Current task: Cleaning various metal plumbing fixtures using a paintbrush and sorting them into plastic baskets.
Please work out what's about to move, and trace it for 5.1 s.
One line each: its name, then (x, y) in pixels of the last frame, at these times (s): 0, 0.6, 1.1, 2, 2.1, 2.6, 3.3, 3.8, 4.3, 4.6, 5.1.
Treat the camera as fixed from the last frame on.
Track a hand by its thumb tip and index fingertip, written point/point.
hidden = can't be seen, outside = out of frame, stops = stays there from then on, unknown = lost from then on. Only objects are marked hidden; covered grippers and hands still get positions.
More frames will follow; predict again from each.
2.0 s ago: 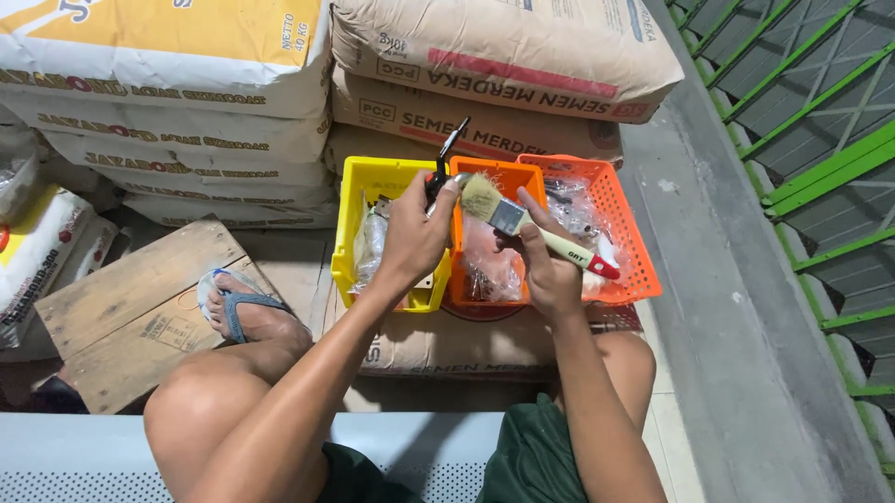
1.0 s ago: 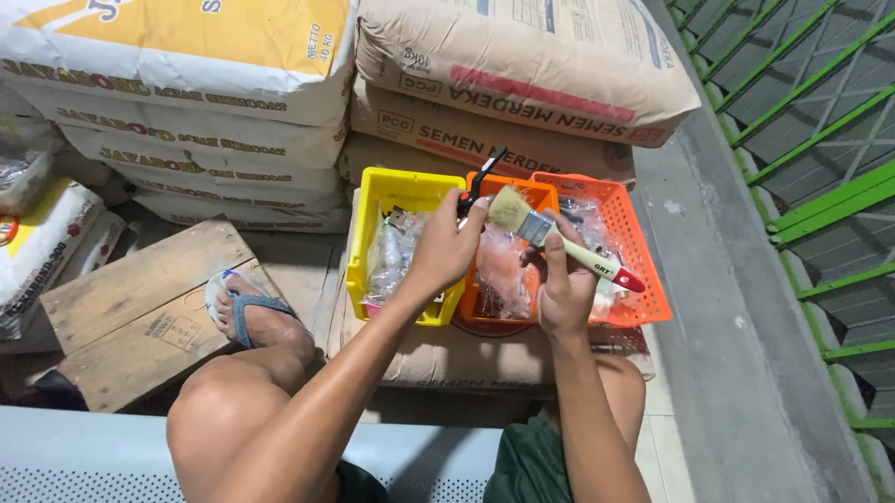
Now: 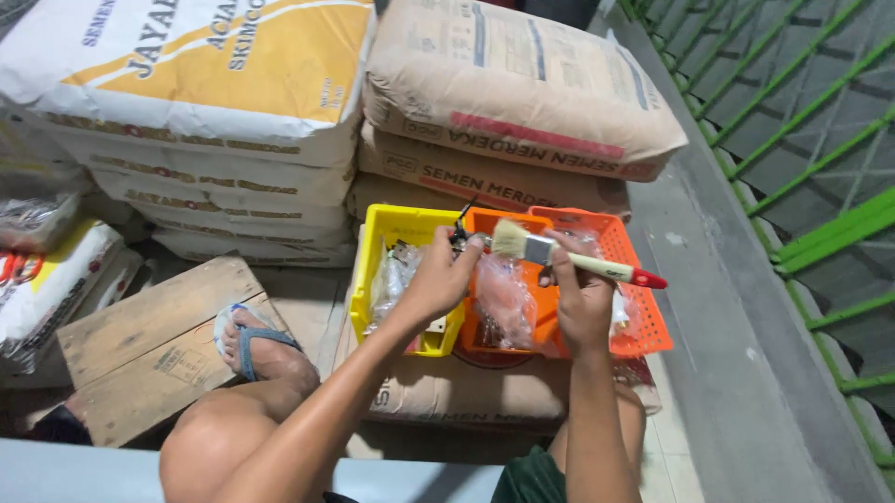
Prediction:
paintbrush with red-tipped handle: (573, 260) (577, 273) (557, 268) (545, 272) (545, 276) (552, 272) (544, 276) (548, 275) (551, 276) (567, 268) (543, 266)
metal faucet with black lever: (464, 238) (472, 253) (466, 242) (461, 250) (463, 250) (459, 246) (452, 246) (455, 244) (472, 256) (464, 228) (467, 259)
left hand: (476, 242)/(466, 241) (480, 269)/(468, 266) (475, 254)/(469, 253) (462, 238)/(474, 261) (463, 236)/(478, 264) (473, 242)/(471, 268) (454, 233)/(462, 265) (460, 240)/(458, 268) (471, 268)/(471, 251) (468, 235)/(467, 235) (456, 243)/(470, 267)
right hand: (557, 252)/(551, 231) (560, 266)/(549, 244) (560, 255)/(538, 242) (534, 260)/(525, 238) (529, 263)/(516, 243) (535, 259)/(527, 235) (519, 270)/(515, 247) (524, 264)/(511, 245) (532, 261)/(523, 243) (559, 254)/(567, 223) (532, 261)/(544, 225)

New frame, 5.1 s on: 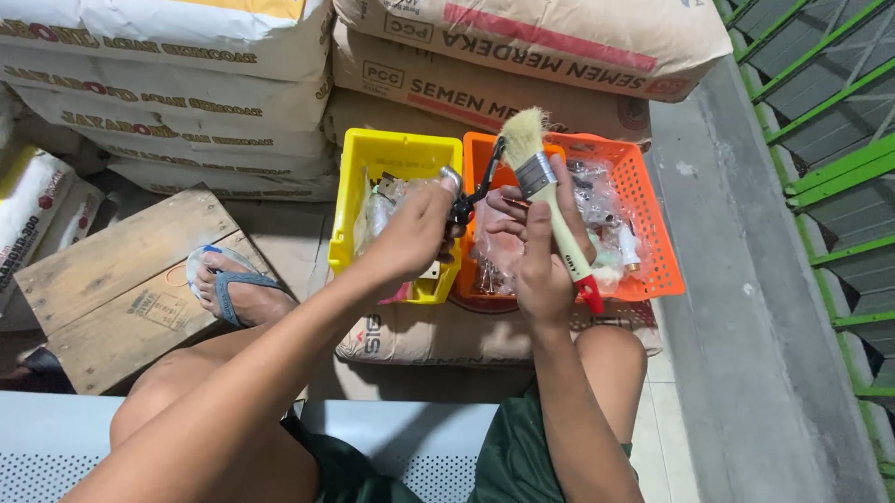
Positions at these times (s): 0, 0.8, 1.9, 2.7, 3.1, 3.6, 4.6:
paintbrush with red-tipped handle: (554, 210) (567, 222) (529, 248) (544, 242) (535, 260) (538, 252) (523, 281)
metal faucet with black lever: (460, 200) (456, 174) (431, 178) (439, 179) (444, 182) stops
left hand: (447, 180)/(464, 209) (466, 166)/(465, 216) (432, 163)/(441, 189) (432, 158)/(452, 182) stops
right hand: (541, 204)/(558, 157) (556, 209)/(540, 185) (500, 236)/(483, 182) (518, 228)/(503, 183) (497, 252)/(472, 209) (505, 248)/(490, 201) (477, 280)/(456, 232)

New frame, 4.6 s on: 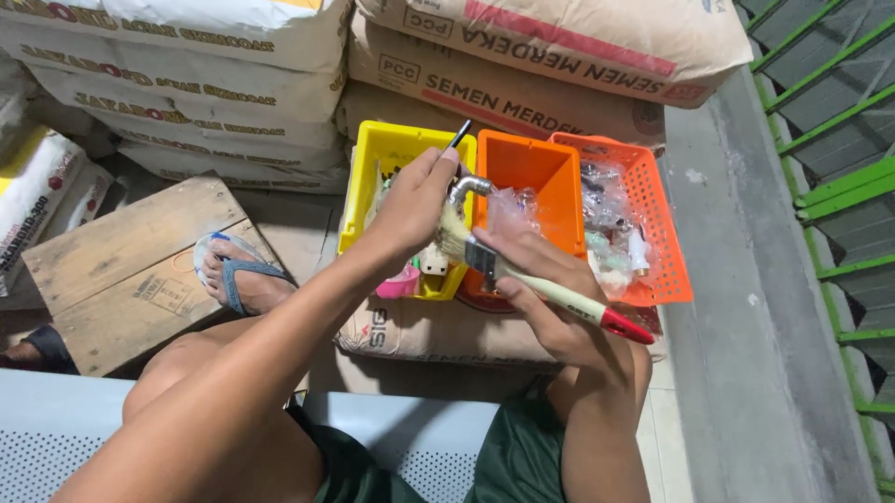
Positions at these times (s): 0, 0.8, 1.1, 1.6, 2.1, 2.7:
paintbrush with red-tipped handle: (538, 284) (554, 247) (568, 238) (586, 210) (576, 212) (584, 214)
metal faucet with black lever: (460, 182) (452, 173) (460, 171) (464, 170) (476, 200) (484, 194)
left hand: (449, 151)/(466, 181) (446, 144)/(462, 166) (466, 179)/(465, 169) (460, 159)/(476, 159) (471, 155)/(499, 178) (472, 158)/(480, 202)
right hand: (491, 281)/(472, 231) (532, 241)/(523, 184) (529, 247)/(524, 208) (572, 208)/(579, 174) (571, 219)/(573, 183) (572, 220)/(573, 189)

